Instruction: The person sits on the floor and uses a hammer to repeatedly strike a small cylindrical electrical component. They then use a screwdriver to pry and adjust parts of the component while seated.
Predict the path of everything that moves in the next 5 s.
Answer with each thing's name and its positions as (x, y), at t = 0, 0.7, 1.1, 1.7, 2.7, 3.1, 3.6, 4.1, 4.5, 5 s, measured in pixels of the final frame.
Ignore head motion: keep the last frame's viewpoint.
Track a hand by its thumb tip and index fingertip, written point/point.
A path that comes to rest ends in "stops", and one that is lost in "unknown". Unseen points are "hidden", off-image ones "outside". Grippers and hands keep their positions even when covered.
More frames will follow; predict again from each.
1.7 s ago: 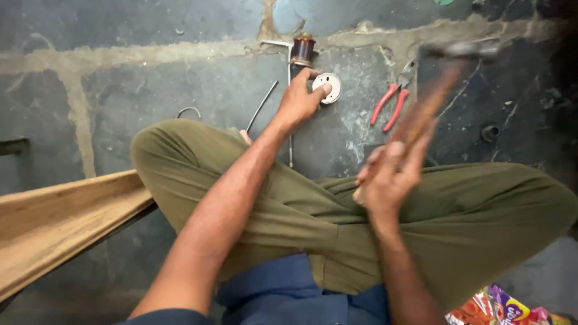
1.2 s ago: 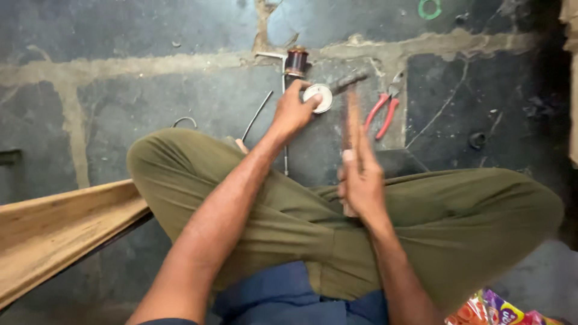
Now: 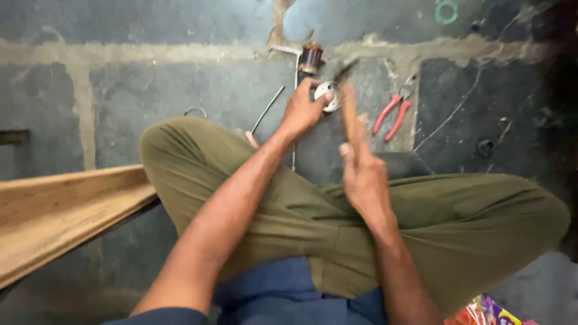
wooden-handled ball-peen hammer: (350, 122) (396, 120) (368, 121) (423, 109) (351, 116) (364, 114) (342, 115) (349, 119) (369, 129) (357, 128)
left hand: (331, 94)/(319, 83) (325, 88)/(315, 77) (324, 87)/(316, 78) (321, 87)/(312, 78) (322, 84)/(311, 75) (322, 83)/(311, 74) (323, 84)/(313, 74) (324, 83)/(312, 74) (323, 86)/(307, 76) (321, 88)/(309, 81)
right hand: (342, 150)/(360, 118) (386, 144)/(405, 121) (361, 145)/(382, 120) (402, 134)/(431, 114) (347, 134)/(360, 105) (353, 132)/(368, 99) (339, 133)/(354, 97) (344, 135)/(360, 105) (368, 139)/(379, 118) (355, 143)/(365, 117)

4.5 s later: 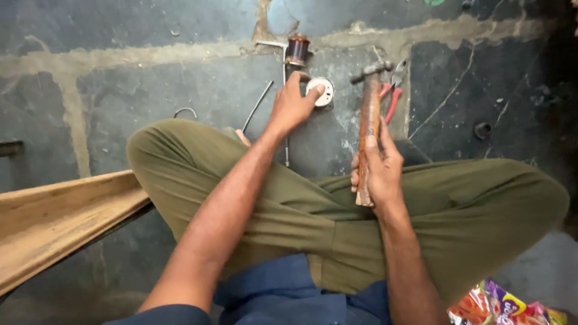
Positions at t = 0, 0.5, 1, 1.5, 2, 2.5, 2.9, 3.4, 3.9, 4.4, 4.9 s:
wooden-handled ball-peen hammer: (368, 126) (356, 126) (369, 122) (406, 113) (433, 115) (418, 114) (343, 131) (356, 125) (404, 113) (406, 111) (355, 126)
cylindrical electrical component with white top: (320, 92) (316, 93) (315, 90) (313, 89) (312, 84) (311, 87) (307, 92) (307, 90) (315, 88) (309, 87) (308, 83)
left hand: (321, 87)/(305, 78) (319, 89)/(307, 83) (315, 85)/(303, 78) (314, 84)/(301, 78) (310, 82)/(296, 78) (310, 82)/(292, 84) (309, 88)/(297, 86) (308, 87)/(297, 85) (316, 84)/(312, 74) (311, 82)/(308, 72) (311, 78)/(308, 69)
right hand: (368, 137)/(379, 115) (355, 141)/(365, 115) (368, 136)/(379, 112) (393, 142)/(406, 120) (412, 141)/(437, 120) (406, 135)/(427, 111) (342, 150)/(353, 124) (353, 144)/(366, 115) (391, 143)/(405, 121) (386, 141)/(404, 117) (351, 142)/(366, 119)

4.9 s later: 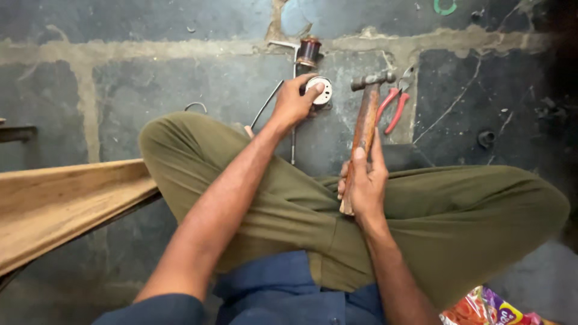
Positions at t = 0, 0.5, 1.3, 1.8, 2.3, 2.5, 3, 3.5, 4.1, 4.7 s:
wooden-handled ball-peen hammer: (362, 135) (343, 142) (365, 140) (465, 146) (435, 141) (353, 143) (359, 143) (363, 147) (359, 147) (441, 140)
cylindrical electrical component with white top: (318, 91) (315, 91) (333, 97) (330, 102) (325, 102) stops
left hand: (321, 87)/(318, 78) (318, 89)/(316, 77) (333, 95)/(330, 77) (332, 103)/(327, 88) (328, 101)/(326, 87) (325, 101)/(324, 86) (322, 98)/(320, 85) (322, 100)/(320, 89) stops
right hand: (357, 150)/(373, 129) (346, 151)/(362, 127) (359, 152)/(375, 133) (424, 156)/(446, 138) (407, 159)/(433, 140) (352, 160)/(369, 136) (351, 159)/(371, 135) (364, 161)/(389, 139) (354, 165)/(375, 140) (396, 168)/(433, 154)

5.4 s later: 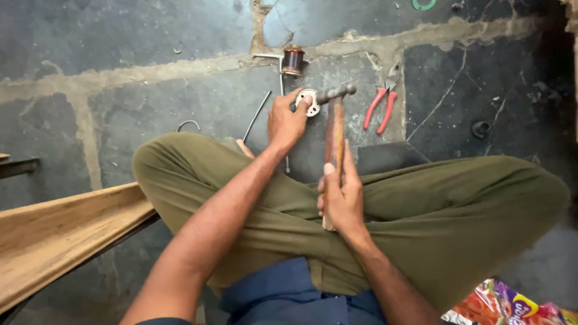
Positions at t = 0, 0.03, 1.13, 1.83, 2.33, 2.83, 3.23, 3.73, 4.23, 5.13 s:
wooden-handled ball-peen hammer: (334, 149) (339, 147) (348, 145) (343, 146) (422, 124) (384, 122) (387, 122) (357, 135) (344, 144) (393, 128)
cylindrical electrical component with white top: (307, 103) (309, 103) (317, 106) (318, 103) (322, 101) (324, 99) (324, 96) (322, 95) stops
left hand: (310, 99)/(302, 89) (310, 99)/(302, 90) (319, 101)/(308, 100) (321, 98)/(311, 97) (320, 99)/(312, 88) (321, 99)/(315, 88) (321, 96)/(316, 86) (321, 92)/(317, 82) (318, 90)/(312, 80) (317, 93)/(302, 98)
right hand: (328, 167)/(348, 140) (329, 165)/(348, 139) (343, 168)/(368, 138) (341, 168)/(364, 135) (381, 158)/(427, 133) (359, 157)/(390, 124) (365, 159)/(399, 133) (345, 157)/(369, 123) (344, 164)/(368, 129) (364, 159)/(402, 127)

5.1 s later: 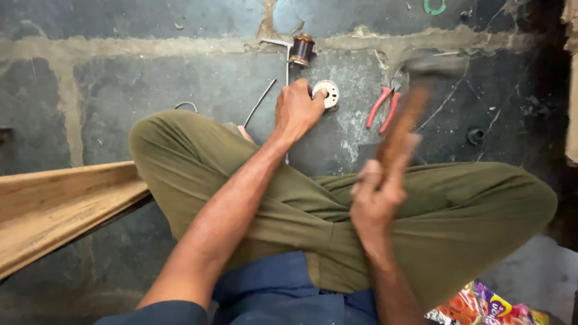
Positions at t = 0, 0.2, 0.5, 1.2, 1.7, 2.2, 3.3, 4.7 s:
wooden-handled ball-peen hammer: (401, 131) (359, 136) (404, 128) (359, 123) (377, 126) (377, 131) (399, 122) (373, 126)
left hand: (324, 90)/(308, 94) (324, 90)/(308, 95) (326, 98)/(310, 113) (327, 95)/(318, 116) (327, 95)/(315, 115) (321, 88)/(308, 83) (318, 87)/(310, 84) (319, 89)/(317, 74)
right hand: (369, 159)/(409, 131) (352, 160)/(378, 131) (372, 161)/(408, 135) (353, 149)/(379, 116) (366, 152)/(396, 122) (362, 159)/(394, 129) (369, 157)/(410, 137) (357, 161)/(388, 132)

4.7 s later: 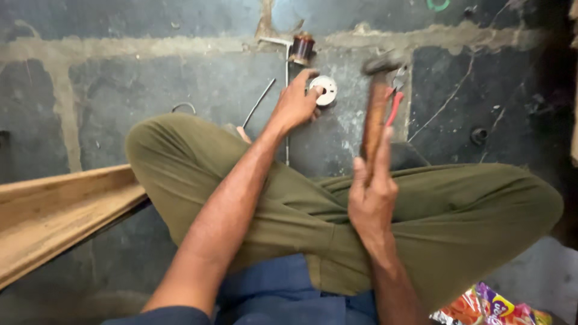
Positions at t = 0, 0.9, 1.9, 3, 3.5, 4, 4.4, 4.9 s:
wooden-handled ball-peen hammer: (374, 126) (386, 123) (387, 128) (394, 122) (364, 132) (353, 129) stops
left hand: (319, 89)/(317, 74) (323, 88)/(317, 81) (326, 85)/(322, 79) (325, 85)/(310, 77) (325, 86)/(311, 81) (323, 82)/(307, 80) (322, 82)/(304, 84) (325, 87)/(312, 100)
right hand: (358, 162)/(389, 132) (364, 162)/(398, 136) (369, 164)/(402, 137) (368, 155)/(406, 128) (353, 154)/(382, 123) (347, 152)/(370, 120) (352, 155)/(378, 123) (351, 154)/(378, 122)

